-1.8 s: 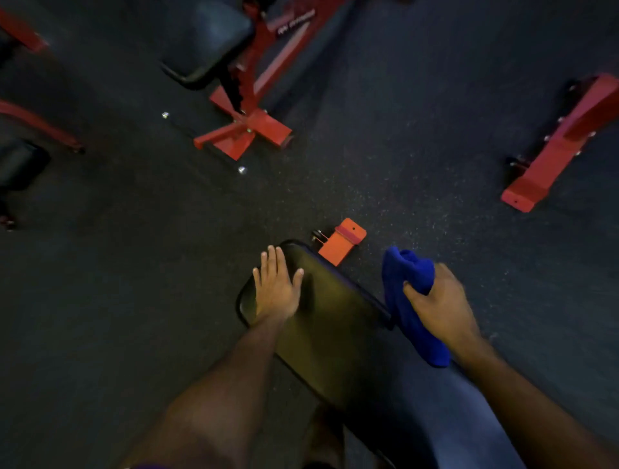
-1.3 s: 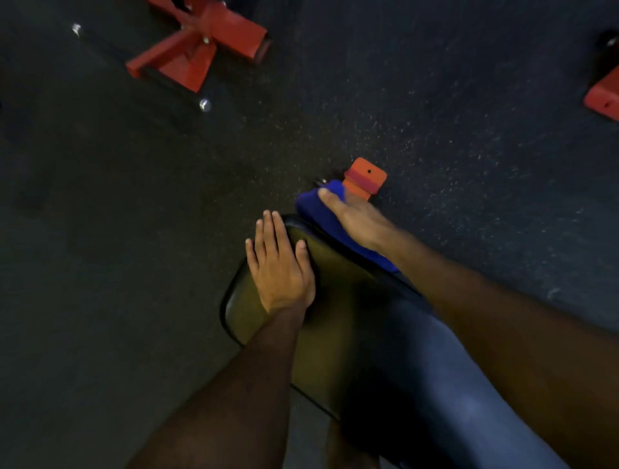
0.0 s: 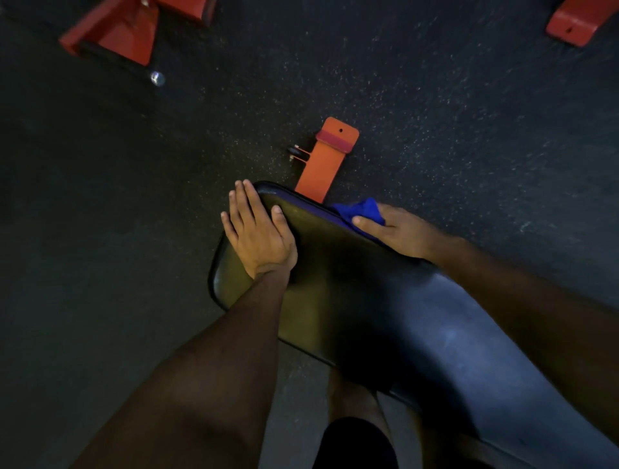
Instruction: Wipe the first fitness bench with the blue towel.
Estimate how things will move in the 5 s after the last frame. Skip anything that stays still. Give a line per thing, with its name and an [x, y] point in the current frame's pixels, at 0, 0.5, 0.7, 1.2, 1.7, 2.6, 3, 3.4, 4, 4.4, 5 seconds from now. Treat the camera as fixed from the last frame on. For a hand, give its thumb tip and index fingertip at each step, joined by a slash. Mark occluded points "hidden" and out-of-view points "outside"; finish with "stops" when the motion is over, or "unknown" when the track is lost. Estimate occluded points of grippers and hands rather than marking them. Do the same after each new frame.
blue towel: [362, 211] [324, 190] [343, 202] [438, 228] [435, 247] [467, 259] [504, 279] [476, 264] [552, 288] outside outside
left hand: [270, 207]/[242, 186] [270, 208]/[242, 187] [270, 208]/[242, 187] [295, 210]/[269, 185] [387, 224]/[366, 198] [385, 222]/[368, 198] [385, 222]/[368, 199] [389, 223]/[368, 199] [393, 223]/[371, 203] [543, 277]/[508, 254] [536, 279]/[511, 265]
right hand: [363, 223]/[357, 223] [312, 197]/[314, 202] [333, 210]/[331, 207] [435, 219]/[436, 226] [429, 257]/[423, 229] [434, 253]/[428, 230] [505, 290]/[486, 268] [438, 258]/[428, 245] [561, 286]/[544, 279] [610, 327]/[586, 300] outside

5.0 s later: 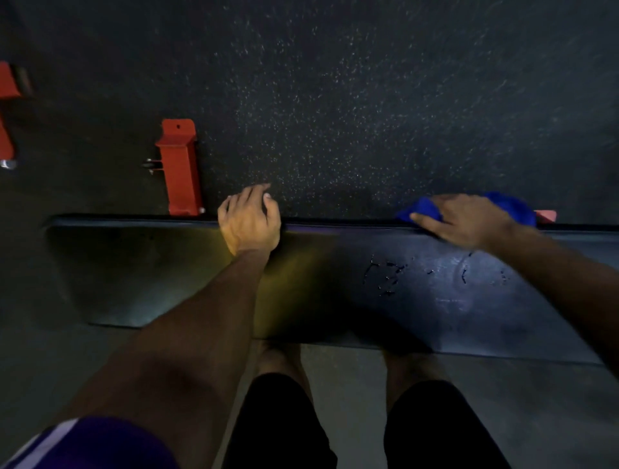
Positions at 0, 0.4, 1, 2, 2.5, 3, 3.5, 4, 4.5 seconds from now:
blue towel: [464, 211] [392, 208] [474, 219] [580, 202] [536, 221] outside [586, 220] outside outside
left hand: [262, 196]/[263, 190] [264, 194]/[265, 191] [266, 232]/[234, 214] [277, 234]/[243, 211] [449, 235]/[434, 199] [460, 232]/[439, 199] [459, 231]/[439, 199] [462, 233]/[444, 199] [535, 236]/[520, 190]
right hand: [412, 216]/[423, 212] [320, 218]/[331, 210] [405, 215]/[423, 216] [519, 193]/[530, 186] [455, 224]/[454, 210] [596, 225]/[614, 231] [507, 229]/[499, 215] [538, 223]/[536, 211] outside

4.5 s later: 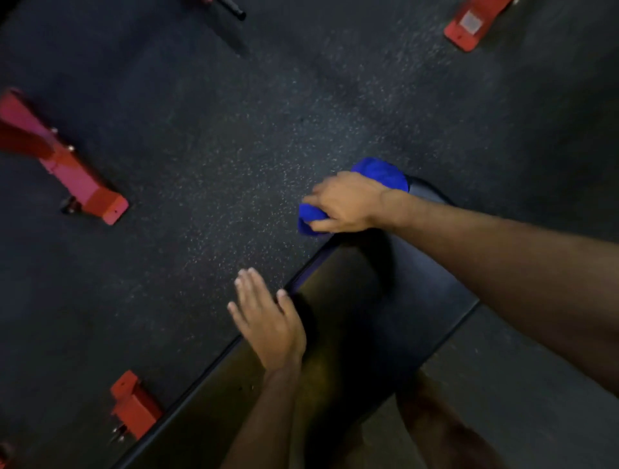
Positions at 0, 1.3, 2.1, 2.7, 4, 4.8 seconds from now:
blue towel: [356, 191] [431, 177] [468, 197] [466, 192] [488, 299] [478, 312]
left hand: [276, 291]/[245, 271] [353, 224]/[332, 206] [356, 225]/[339, 200] [409, 201]/[406, 163] [449, 238]/[462, 199] [450, 241]/[462, 201]
right hand: [310, 223]/[315, 210] [368, 175]/[374, 175] [424, 168]/[428, 169] [463, 190]/[468, 190] [518, 265]/[526, 252] [516, 280]/[519, 269]

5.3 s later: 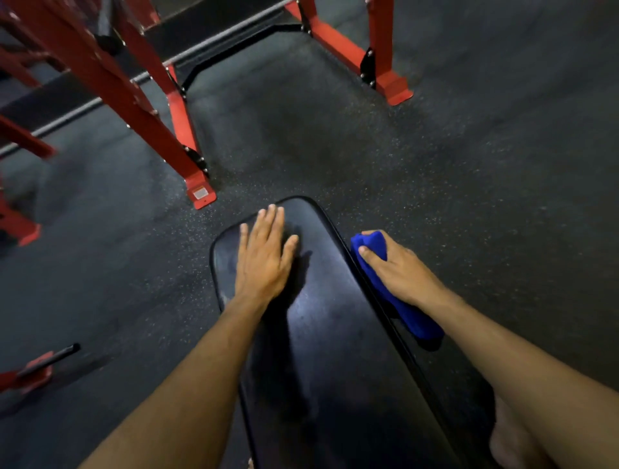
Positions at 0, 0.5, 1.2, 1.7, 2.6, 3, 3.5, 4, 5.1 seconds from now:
blue towel: [389, 286] [355, 259] [399, 321] [397, 318] [414, 352] [485, 464] [406, 336] outside outside
left hand: [296, 240]/[283, 214] [334, 266]/[317, 235] [334, 265]/[316, 235] [332, 264]/[315, 234] [383, 337]/[355, 300] [380, 337]/[355, 302] [377, 334]/[352, 299] [380, 336]/[353, 301] outside/[420, 428]
right hand: [361, 253]/[359, 240] [341, 232]/[340, 230] [373, 281]/[368, 280] [376, 286]/[372, 286] [397, 315]/[390, 312] [467, 435]/[452, 409] [398, 322]/[400, 310] [486, 467]/[476, 444] outside/[483, 438]

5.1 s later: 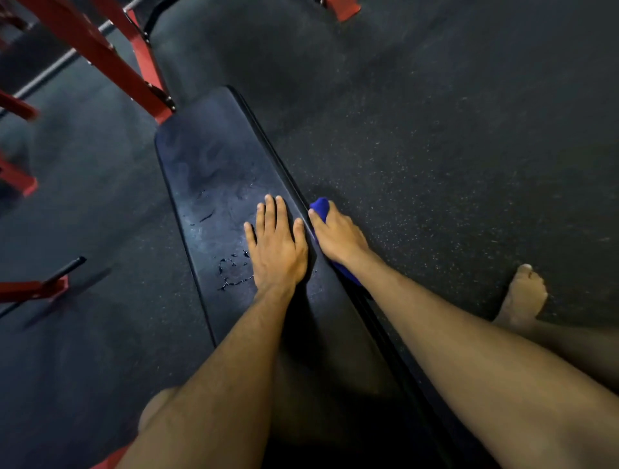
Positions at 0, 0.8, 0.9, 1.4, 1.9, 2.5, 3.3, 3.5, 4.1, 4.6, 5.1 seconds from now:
blue towel: [327, 230] [336, 242] [335, 236] [399, 327] [385, 317] [440, 392] [470, 455] outside outside outside outside
left hand: [294, 220]/[274, 198] [295, 222]/[274, 200] [294, 221]/[275, 199] [307, 223]/[300, 202] [313, 230]/[305, 206] [316, 234]/[310, 209] [424, 358]/[441, 329] [412, 396]/[447, 374] [383, 424]/[433, 438] [381, 421]/[426, 439] [383, 418]/[427, 433]
right hand: [310, 208]/[322, 207] [319, 226]/[329, 226] [328, 238]/[336, 236] [386, 302]/[397, 298] [362, 304]/[376, 308] [378, 318]/[397, 320] [418, 370]/[436, 368] [485, 433]/[511, 422] outside [472, 442]/[484, 445] outside

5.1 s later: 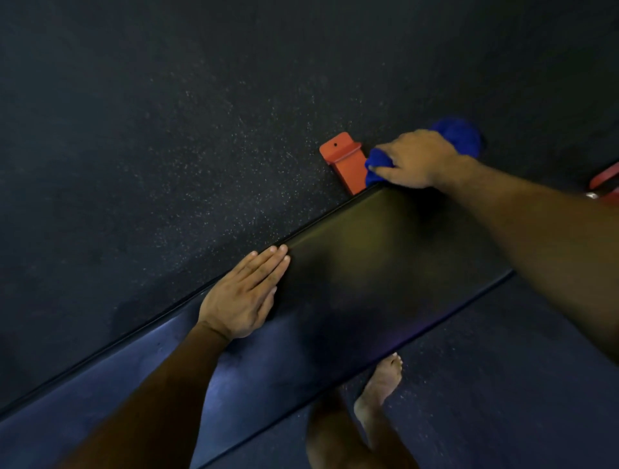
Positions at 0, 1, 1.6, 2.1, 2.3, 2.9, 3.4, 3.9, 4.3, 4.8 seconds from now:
blue towel: [427, 150] [450, 155] [478, 168] [461, 150] [468, 149] [525, 245] [467, 145] [528, 246] [488, 166] [581, 331]
left hand: [272, 285]/[279, 253] [408, 276]/[439, 257] [408, 281]/[436, 261] [408, 281]/[439, 260] [408, 280]/[441, 258] [434, 243]/[469, 225] [434, 240]/[464, 229] [434, 240]/[465, 231] [435, 238]/[466, 230] [441, 247]/[468, 235]
right hand: [369, 170]/[376, 156] [389, 172]/[389, 163] [426, 146]/[437, 132] [433, 137]/[445, 132] [470, 141]/[483, 145] [519, 203]/[520, 208] [465, 147]/[473, 134] [527, 223]/[528, 218] [459, 139]/[466, 130] [597, 311]/[604, 317]

